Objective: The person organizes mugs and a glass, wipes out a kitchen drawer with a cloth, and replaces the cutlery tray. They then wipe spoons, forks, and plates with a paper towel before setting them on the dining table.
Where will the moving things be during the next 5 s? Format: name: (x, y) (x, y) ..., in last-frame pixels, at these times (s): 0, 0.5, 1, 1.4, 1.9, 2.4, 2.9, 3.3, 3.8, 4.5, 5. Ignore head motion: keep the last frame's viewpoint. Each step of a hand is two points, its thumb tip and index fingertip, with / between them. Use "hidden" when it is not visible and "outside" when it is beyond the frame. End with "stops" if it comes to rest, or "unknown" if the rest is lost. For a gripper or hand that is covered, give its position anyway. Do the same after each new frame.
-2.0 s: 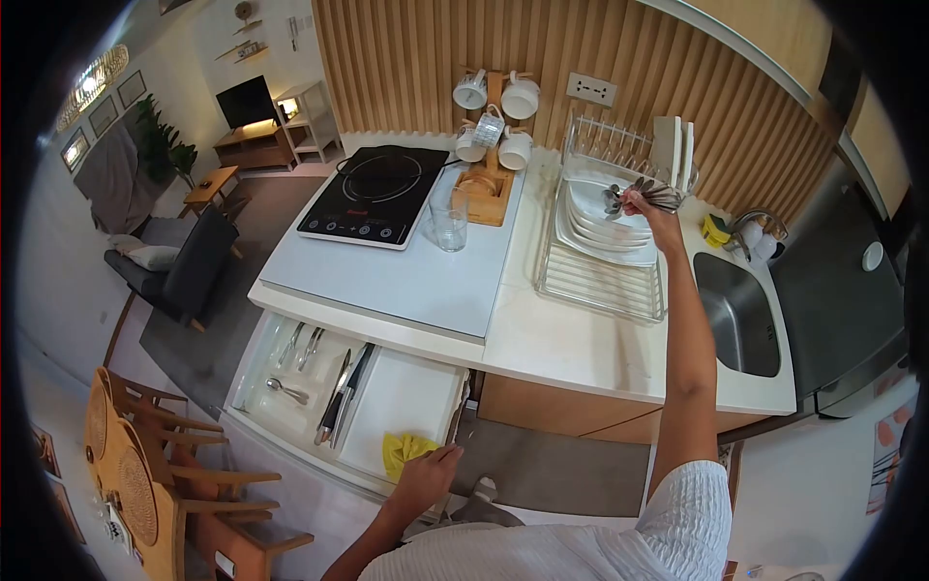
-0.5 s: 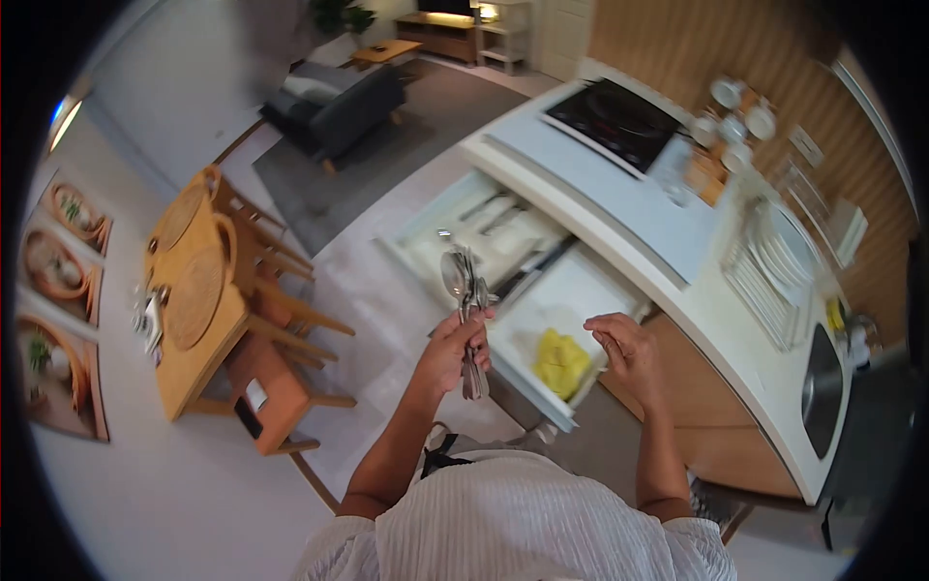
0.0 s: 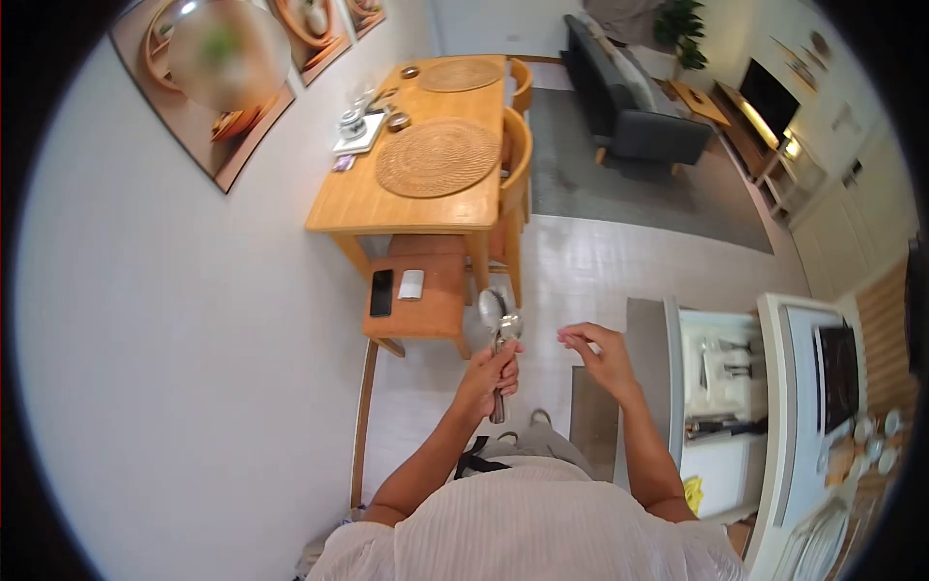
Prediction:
bunch of metal spoons and forks: (499, 343) (388, 339) (378, 286) (378, 212) (459, 275) (601, 515) outside outside (772, 571) (786, 564) (791, 555)
white paper towel: (411, 285) (410, 281) (410, 288) (429, 231) (493, 320) (592, 513) outside outside (758, 580) (775, 568) (781, 575)
left hand: (510, 337)/(519, 347) (394, 327)/(403, 330) (389, 277)/(392, 282) (406, 216)/(395, 207) (475, 292)/(457, 299) (596, 536)/(583, 531) outside outside outside (781, 579)/(779, 573) (781, 572)/(779, 566)
right hand: (571, 335)/(565, 330) (408, 279)/(399, 273) (405, 278)/(402, 260) (425, 186)/(425, 183) (489, 302)/(501, 297) (584, 557)/(616, 548) outside outside outside (790, 579)/(791, 579) outside

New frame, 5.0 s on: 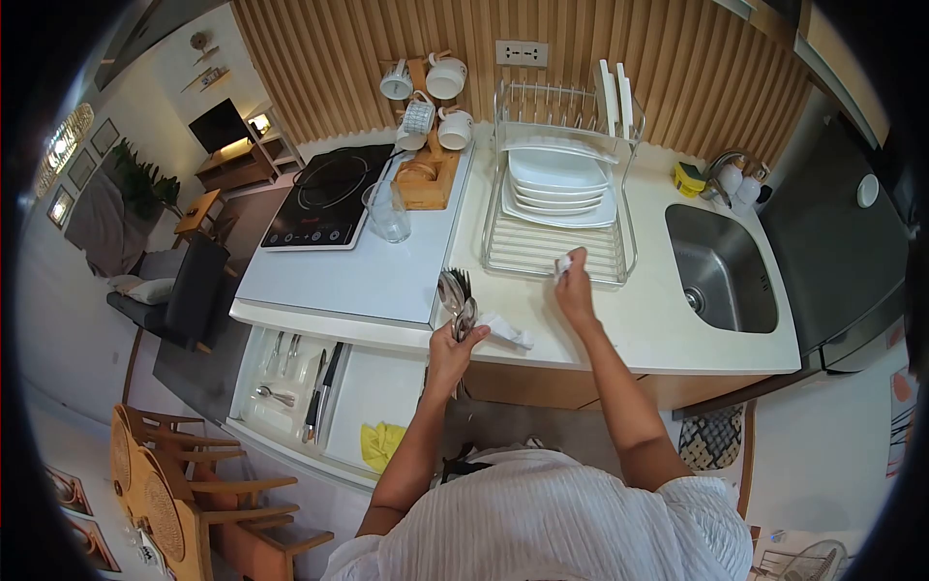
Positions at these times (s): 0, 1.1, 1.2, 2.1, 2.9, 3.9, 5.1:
bunch of metal spoons and forks: (459, 314) (475, 341) (472, 344) (427, 413) (303, 541) (237, 557) (333, 451)
white paper towel: (563, 266) (473, 291) (469, 288) (429, 335) (282, 467) (230, 528) (371, 456)
left hand: (488, 325)/(479, 330) (486, 359)/(478, 366) (482, 362)/(478, 373) (454, 409)/(438, 419) (318, 540)/(312, 536) (246, 553)/(244, 559) (350, 444)/(349, 426)
right hand: (564, 271)/(569, 247) (481, 279)/(477, 275) (479, 281)/(471, 276) (438, 321)/(431, 321) (287, 464)/(288, 461) (230, 528)/(223, 522) (368, 461)/(382, 459)

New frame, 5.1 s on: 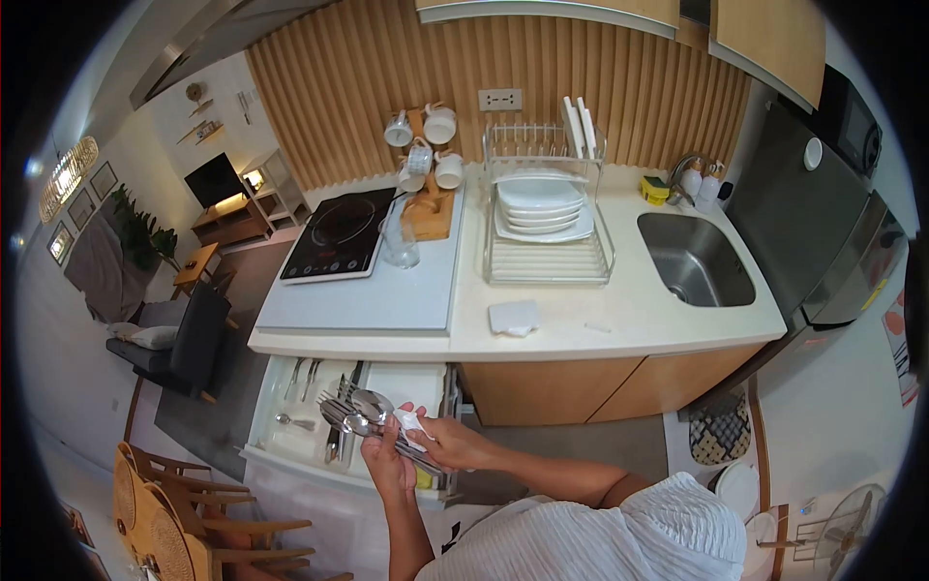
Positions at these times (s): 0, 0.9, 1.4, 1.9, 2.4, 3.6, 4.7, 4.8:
bunch of metal spoons and forks: (374, 426) (479, 284) (449, 268) (448, 267) (455, 267) (491, 202) (470, 238) (463, 242)
white paper towel: (411, 427) (554, 201) hidden hidden hidden hidden hidden hidden
white square plate: hidden (547, 176) (530, 166) (529, 165) (531, 165) (536, 172) (538, 189) (531, 199)
left hand: (392, 415)/(389, 404) (481, 267)/(489, 269) (452, 256)/(461, 258) (453, 256)/(463, 257) (459, 259)/(469, 260) (493, 174)/(498, 182) (489, 220)/(486, 224) (487, 223)/(484, 226)
right hand: (410, 428)/(420, 432) (565, 208)/(549, 193) (541, 173)/(537, 164) (535, 170)/(526, 156) (532, 169)/(524, 151) (550, 188)/(528, 169) (550, 233)/(530, 207) (562, 202)/(567, 177)

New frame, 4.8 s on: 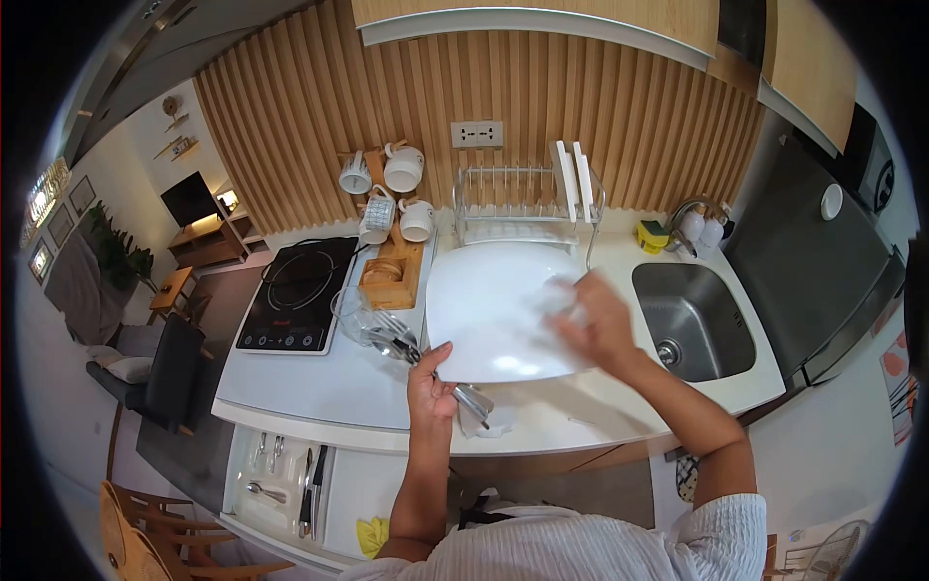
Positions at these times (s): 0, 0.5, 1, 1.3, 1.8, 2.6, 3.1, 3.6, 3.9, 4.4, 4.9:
bunch of metal spoons and forks: (421, 363) (374, 452) outside outside hidden hidden hidden outside outside hidden outside
white paper towel: hidden hidden hidden hidden hidden hidden (142, 537) (151, 551) (141, 576) outside outside
white square plate: (508, 312) (493, 347) (348, 560) outside outside outside outside stops
left hand: (450, 338)/(447, 339) (400, 437)/(402, 425) outside outside outside unknown
right hand: (550, 317)/(560, 281) (587, 341)/(570, 320) (416, 579)/outside outside outside (154, 573)/(149, 572) (142, 534)/(137, 536) (151, 550)/(148, 552) (139, 574)/(139, 574) outside outside

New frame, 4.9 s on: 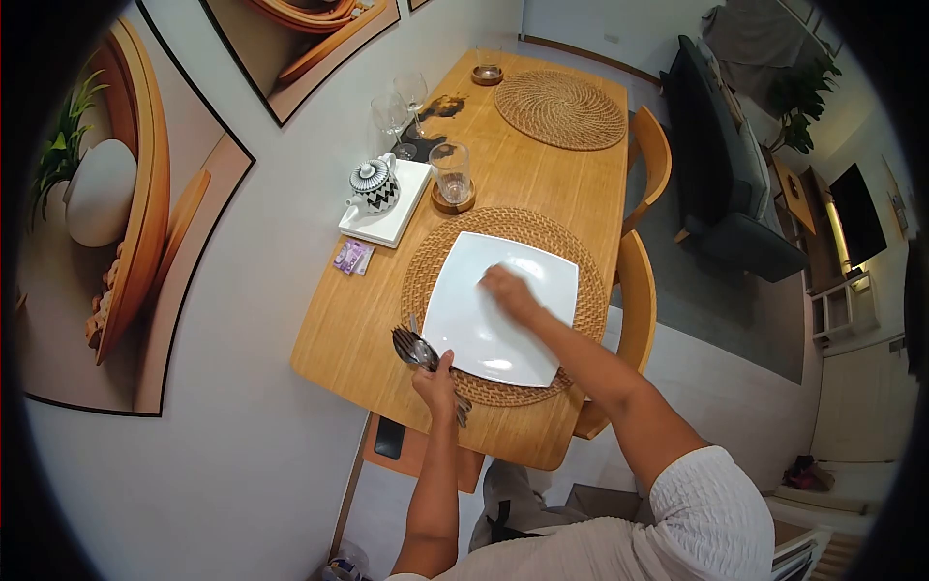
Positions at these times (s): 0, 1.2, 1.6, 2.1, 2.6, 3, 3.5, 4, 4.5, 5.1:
bunch of metal spoons and forks: (427, 365) (585, 399) (722, 498) outside outside outside hidden hidden hidden hidden
white paper towel: (486, 289) (652, 418) (731, 563) outside hidden hidden hidden hidden hidden hidden
left hand: (452, 349)/(444, 366) (606, 388)/(607, 398) (731, 503)/(728, 506) outside outside outside unknown
right hand: (488, 282)/(487, 282) (664, 415)/(656, 400) (732, 566)/(738, 559) outside unknown

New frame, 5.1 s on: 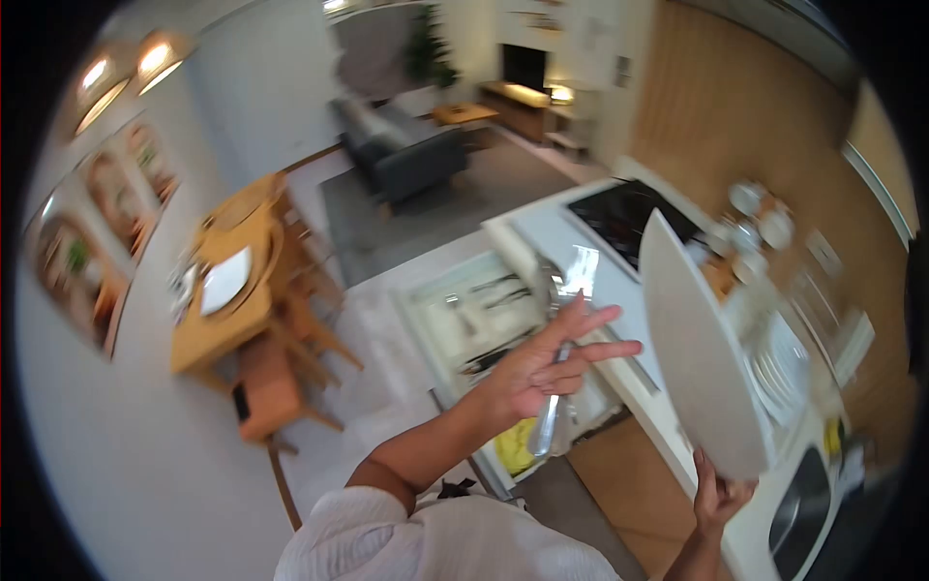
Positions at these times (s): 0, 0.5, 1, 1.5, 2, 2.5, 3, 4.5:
bunch of metal spoons and forks: (563, 349) (324, 359) (219, 339) (221, 282) (251, 212) (246, 193) (255, 180) (230, 211)
white paper towel: hidden hidden hidden (270, 260) (288, 171) (286, 184) (291, 141) (245, 187)
white square plate: (703, 356) (415, 355) (282, 328) (273, 264) (298, 200) (288, 176) (290, 165) (239, 198)
left hand: (573, 289)/(616, 311) (333, 329)/(346, 346) (229, 326)/(242, 324) (230, 269)/(241, 270) (261, 203)/(269, 206) (255, 183)/(263, 186) (263, 172)/(267, 176) (231, 207)/(230, 208)
right hand: (708, 453)/(713, 442) (481, 411)/(456, 391) (301, 358)/(270, 350) (277, 259)/(269, 258) (293, 173)/(288, 169) (290, 182)/(285, 183) (294, 140)/(290, 139) (244, 189)/(242, 189)

